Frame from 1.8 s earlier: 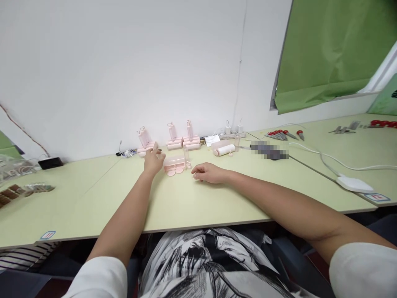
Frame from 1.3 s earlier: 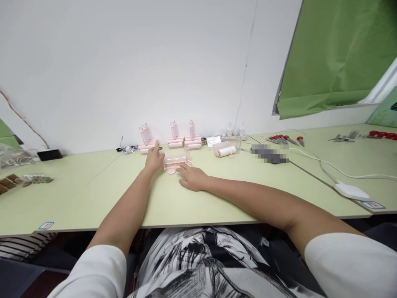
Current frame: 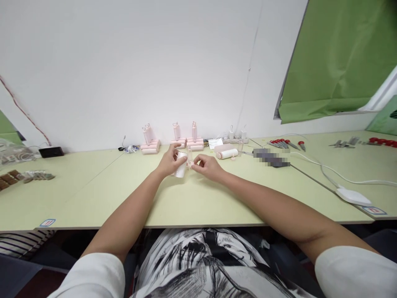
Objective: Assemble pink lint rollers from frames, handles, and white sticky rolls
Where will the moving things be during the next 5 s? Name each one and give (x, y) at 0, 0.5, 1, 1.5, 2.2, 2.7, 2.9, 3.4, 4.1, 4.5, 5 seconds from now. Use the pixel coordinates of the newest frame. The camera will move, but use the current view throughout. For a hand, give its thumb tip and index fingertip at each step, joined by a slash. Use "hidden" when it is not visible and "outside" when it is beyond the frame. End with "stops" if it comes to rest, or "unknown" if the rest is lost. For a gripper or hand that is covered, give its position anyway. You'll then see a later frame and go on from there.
white sticky roll: (182, 165) (189, 171) (189, 171) (188, 169) (191, 162) (194, 168) (194, 167) (199, 161) (200, 159) (199, 155) (198, 154)
pink round end cap: (192, 164) (193, 160) (193, 160) (190, 159) (188, 152) (194, 155) (194, 155) (201, 149) hidden hidden hidden
pink round end cap: hidden hidden hidden hidden hidden hidden hidden (184, 172) (188, 167) (187, 159) (186, 155)
left hand: (186, 158)/(181, 146) (197, 170)/(194, 153) (197, 169)/(194, 152) (194, 163)/(189, 149) (193, 159)/(185, 153) (187, 161)/(185, 163) (184, 171)/(181, 169) (183, 178)/(185, 170) (189, 171)/(188, 167) (191, 160)/(189, 156) (190, 157)/(187, 153)
right hand: (192, 166)/(196, 167) (193, 161)/(196, 161) (193, 161)/(195, 161) (196, 160)/(201, 140) (191, 171)/(190, 148) (193, 170)/(191, 155) (193, 169)/(192, 155) (198, 161)/(199, 148) (201, 155)/(205, 148) (203, 152)/(206, 147) (203, 151)/(205, 148)

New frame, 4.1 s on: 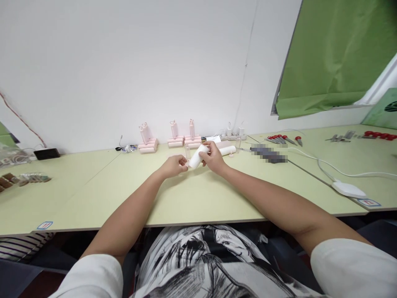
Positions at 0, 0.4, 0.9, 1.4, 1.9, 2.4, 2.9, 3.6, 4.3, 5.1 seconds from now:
pink round end cap: (187, 166) (185, 157) (184, 154) (184, 154) (182, 150) (189, 147) hidden hidden hidden hidden
left hand: (188, 170)/(187, 165) (189, 158)/(187, 154) (188, 155)/(185, 152) (188, 156)/(185, 152) (183, 150)/(182, 148) (183, 149)/(163, 130) (188, 153)/(187, 141) (178, 164)/(176, 162) (180, 166)/(176, 163) (180, 164)/(181, 156)
right hand: (199, 153)/(203, 145) (201, 150)/(204, 145) (201, 149)/(203, 146) (200, 150)/(203, 146) (195, 155)/(196, 152) (192, 164)/(193, 158) (189, 163)/(189, 154) (192, 155)/(195, 156) (189, 162)/(191, 160) (192, 161)/(194, 151)

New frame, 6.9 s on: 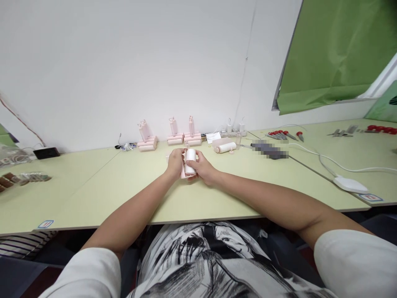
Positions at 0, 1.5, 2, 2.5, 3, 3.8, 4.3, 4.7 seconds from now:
pink roller frame: (185, 168) (192, 173) stops
left hand: (182, 149)/(186, 151) (190, 154)/(187, 163) (189, 151)/(186, 161) stops
right hand: (185, 161)/(189, 153) (188, 165)/(189, 165) stops

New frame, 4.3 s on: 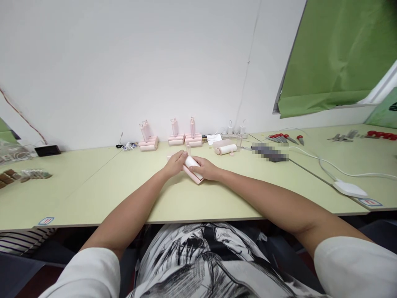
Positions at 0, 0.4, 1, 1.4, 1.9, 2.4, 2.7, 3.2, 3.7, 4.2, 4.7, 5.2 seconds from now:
white sticky roll: (195, 166) (195, 166) (194, 168) (194, 167) (202, 170) (202, 169) (201, 168) stops
pink roller frame: (192, 174) (192, 175) (192, 176) (192, 175) (202, 176) (202, 175) (201, 176) (200, 176) stops
clear and pink roller handle: hidden hidden hidden hidden (189, 154) (189, 154) (186, 153) (181, 152) (176, 150) (187, 154) (189, 148) (190, 151)
left hand: (188, 152)/(185, 160) (188, 152)/(184, 161) (187, 152)/(185, 160) (186, 150)/(185, 160) (175, 158)/(176, 153) (177, 156)/(179, 147) (190, 153)/(191, 148) (198, 151)/(197, 147) (170, 148)/(175, 136) (181, 150)/(179, 147) (182, 143)/(179, 142) (183, 144)/(179, 144)
right hand: (190, 168)/(187, 164) (190, 168)/(187, 165) (190, 169)/(187, 167) (189, 169)/(187, 167) (198, 175)/(200, 173) (198, 170)/(197, 166) (192, 170)/(188, 163) (191, 170)/(187, 166) (188, 172)/(187, 162) (198, 150)/(203, 147) (197, 150)/(202, 149) (194, 153)/(198, 149)

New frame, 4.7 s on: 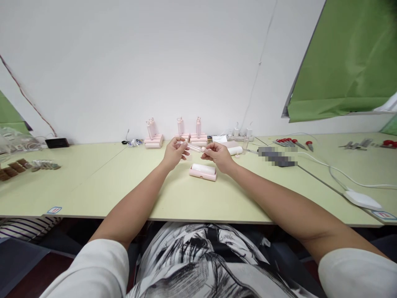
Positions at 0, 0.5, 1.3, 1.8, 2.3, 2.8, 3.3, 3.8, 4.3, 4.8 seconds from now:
clear and pink roller handle: (195, 148) (195, 151) (199, 154) (198, 161) (200, 161) (200, 163) (200, 159) (199, 149) (197, 149) (183, 150)
left hand: (188, 142)/(184, 142) (189, 144)/(184, 143) (199, 156)/(196, 153) (197, 166)/(195, 168) (198, 166)/(196, 169) (200, 171)/(196, 173) (197, 163)/(196, 163) (199, 155)/(191, 144) (202, 151)/(201, 153) (188, 139)/(187, 147)
right hand: (202, 150)/(207, 150) (200, 153)/(203, 149) (200, 153)/(199, 152) (196, 161)/(198, 163) (203, 154)/(202, 160) (202, 159)/(201, 163) (201, 153)/(201, 160) (209, 141)/(209, 149) (204, 144)/(203, 152) (196, 160)/(196, 160)

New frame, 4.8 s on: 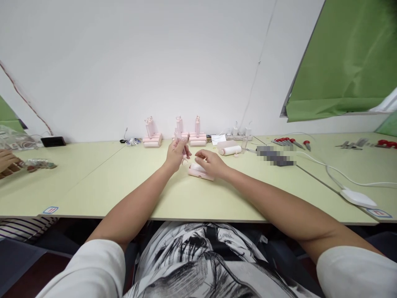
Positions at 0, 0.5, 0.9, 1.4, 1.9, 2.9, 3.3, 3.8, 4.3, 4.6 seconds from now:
white sticky roll: (202, 168) (206, 160) (212, 151) (214, 152) (213, 153) (209, 160) (209, 160) (209, 156) (205, 141) (209, 143)
pink roller frame: (201, 175) (204, 168) (205, 153) (207, 152) (207, 155) (203, 164) (202, 164) (204, 161) (201, 147) (208, 150)
clear and pink roller handle: (182, 149) (192, 153) (196, 157) (196, 157) (195, 160) (195, 166) (195, 166) (195, 165) (193, 153) (203, 162)
left hand: (188, 138)/(186, 146) (200, 151)/(198, 149) (201, 160)/(199, 159) (202, 155)/(192, 163) (202, 157)/(190, 163) (204, 167)/(194, 171) (204, 166)/(195, 170) (205, 167)/(193, 167) (198, 154)/(189, 160) (206, 160)/(205, 160)
right hand: (195, 159)/(195, 159) (198, 165)/(200, 159) (205, 147)/(206, 146) (208, 145)/(208, 146) (207, 147)/(207, 148) (200, 158)/(202, 156) (200, 158)/(202, 155) (201, 154)/(202, 152) (209, 147)/(206, 148) (200, 155)/(197, 156)

